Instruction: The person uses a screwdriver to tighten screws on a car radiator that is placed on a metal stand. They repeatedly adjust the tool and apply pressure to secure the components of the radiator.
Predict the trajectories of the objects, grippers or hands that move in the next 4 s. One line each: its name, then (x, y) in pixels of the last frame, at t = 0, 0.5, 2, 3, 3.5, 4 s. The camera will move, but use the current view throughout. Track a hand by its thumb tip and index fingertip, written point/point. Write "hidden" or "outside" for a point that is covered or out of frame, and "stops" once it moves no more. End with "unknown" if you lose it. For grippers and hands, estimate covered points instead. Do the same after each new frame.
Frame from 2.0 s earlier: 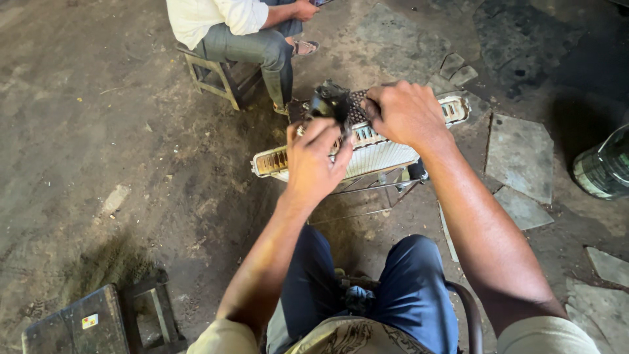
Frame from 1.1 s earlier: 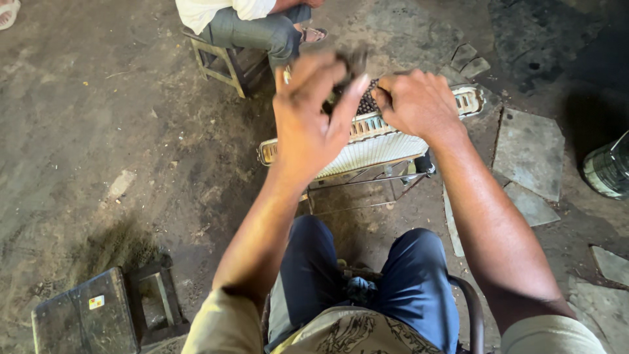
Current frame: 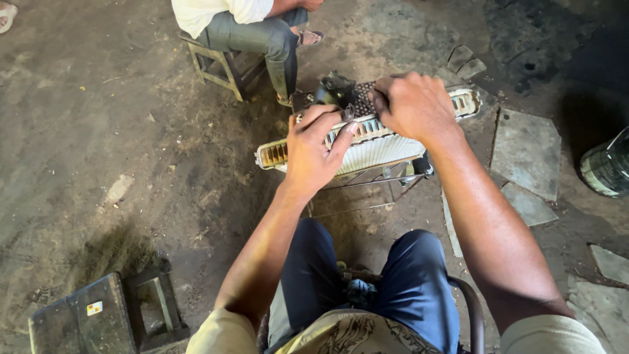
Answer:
long thin screwdriver-like rod with orange band: (347, 116) (349, 116) (349, 104) (328, 72) (310, 37) (308, 20)
left hand: (356, 122)/(346, 111) (354, 121)/(346, 114) (359, 121)/(354, 116) (358, 129)/(355, 123) (305, 23)/(311, 23) outside
right hand: (374, 96)/(383, 96) (366, 144)/(367, 115) (367, 143)/(369, 111) stops

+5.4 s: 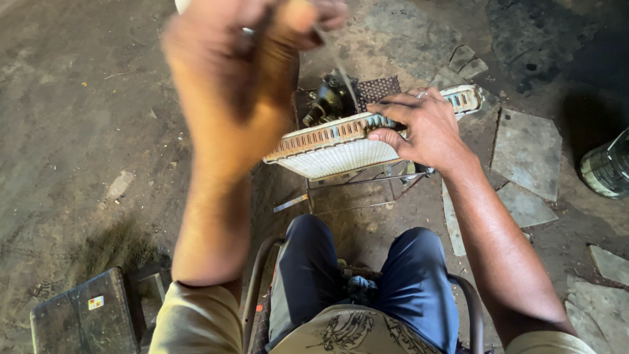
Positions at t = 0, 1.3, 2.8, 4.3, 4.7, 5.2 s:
long thin screwdriver-like rod with orange band: (322, 37) (359, 81) (357, 107) (340, 59) (365, 106) (365, 106)
left hand: outside/(319, 7) (368, 100)/(360, 85) (362, 117)/(358, 112) (352, 61)/(344, 64) (370, 114)/(365, 107) (362, 152)/(353, 117)

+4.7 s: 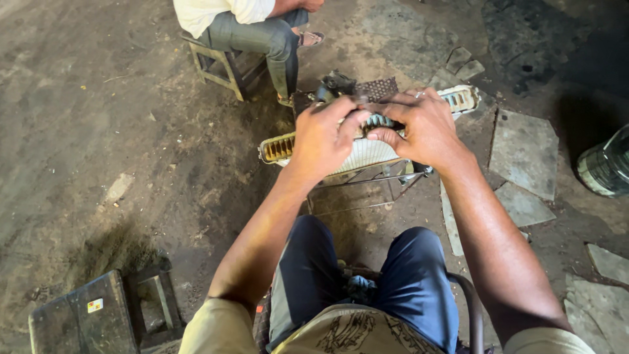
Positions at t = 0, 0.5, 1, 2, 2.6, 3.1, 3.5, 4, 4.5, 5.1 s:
long thin screwdriver-like rod with orange band: (362, 105) (363, 106) (363, 51) (363, 106) (362, 54) (367, 97) (377, 65) (368, 95) (369, 69) (375, 50)
left hand: (367, 113)/(362, 106) (359, 151)/(351, 116) (359, 147)/(348, 113) (361, 148)/(345, 123) (360, 150)/(349, 116) (360, 149)/(349, 120) (360, 150)/(350, 116) (360, 149)/(348, 121) (359, 150)/(349, 116) (362, 149)/(354, 113)
right hand: (368, 142)/(376, 112) (365, 134)/(361, 111) (361, 50)/(361, 53) (358, 120)/(364, 110) (350, 72)/(359, 73) (357, 114)/(359, 109) (367, 84)/(371, 84) (358, 109)/(363, 107) (358, 87)/(360, 88) (361, 65)/(364, 63)

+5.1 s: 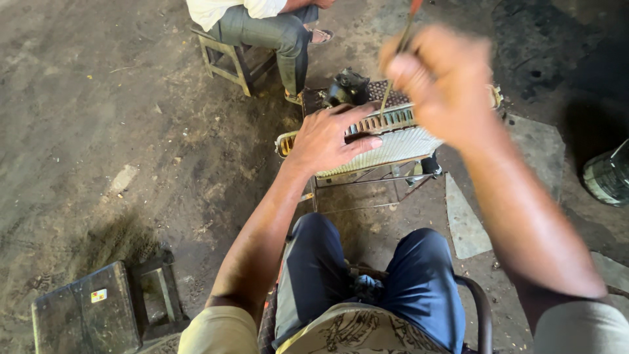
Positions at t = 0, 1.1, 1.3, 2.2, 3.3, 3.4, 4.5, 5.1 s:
long thin screwdriver-like rod with orange band: (404, 44) (410, 32) (411, 32) (419, 31) (379, 64) (391, 58) (396, 92) (387, 102)
left hand: (378, 146)/(372, 110) (368, 155)/(383, 95) (367, 157)/(384, 94) (370, 157)/(386, 97) (371, 152)/(370, 99) stops
right hand: (390, 59)/(391, 58) outside unknown

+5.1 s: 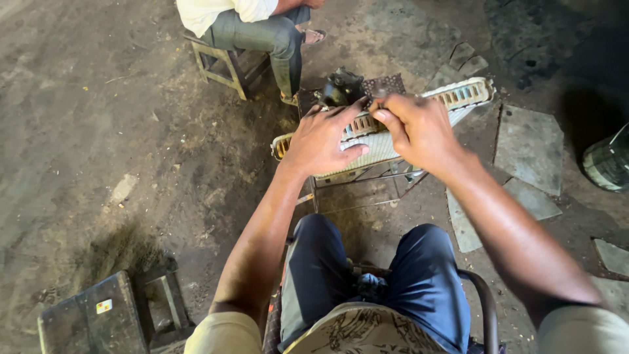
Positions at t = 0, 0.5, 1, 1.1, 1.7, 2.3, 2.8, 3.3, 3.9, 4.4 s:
car radiator core: (381, 131) (379, 133) (372, 132) (371, 130) (368, 133) (381, 127) (384, 131) (380, 135) stops
long thin screwdriver-like rod with orange band: (379, 102) (399, 54) (368, 104) (367, 109) (367, 109) (379, 121) (393, 129) (384, 138) (441, 94) (374, 125)
left hand: (365, 153)/(362, 102) (363, 155)/(362, 106) (368, 148)/(360, 111) (370, 144)/(361, 112) (370, 148)/(362, 105) (376, 148)/(371, 107) (379, 153)/(372, 117) (381, 156)/(376, 113) (379, 157)/(371, 116) (379, 157)/(370, 125)
right hand: (374, 109)/(377, 108) (390, 74)/(392, 74) (384, 118)/(382, 98) (382, 118)/(384, 105) (394, 139)/(378, 108) (401, 144)/(389, 107) (377, 129)/(375, 117) (384, 133)/(384, 133) (415, 105)/(411, 103) (380, 133)/(378, 122)

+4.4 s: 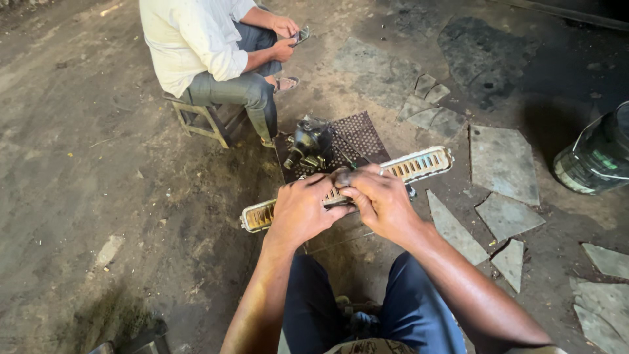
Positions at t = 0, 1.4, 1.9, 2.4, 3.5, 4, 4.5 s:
long thin screwdriver-like rod with orange band: (343, 180) (349, 173) (362, 160) (362, 167) (362, 154) (354, 163) (395, 117)
left hand: (352, 212)/(339, 181) (352, 208)/(339, 175) (352, 206)/(337, 175) (355, 203)/(341, 176) (355, 200)/(337, 176) (352, 199)/(337, 176) (357, 193)/(345, 167)
right hand: (348, 191)/(344, 182) (346, 186)/(340, 179) (352, 174)/(349, 169) (354, 180)/(350, 175) (349, 169)/(349, 169) (345, 176)/(344, 171) (376, 131)/(369, 129)

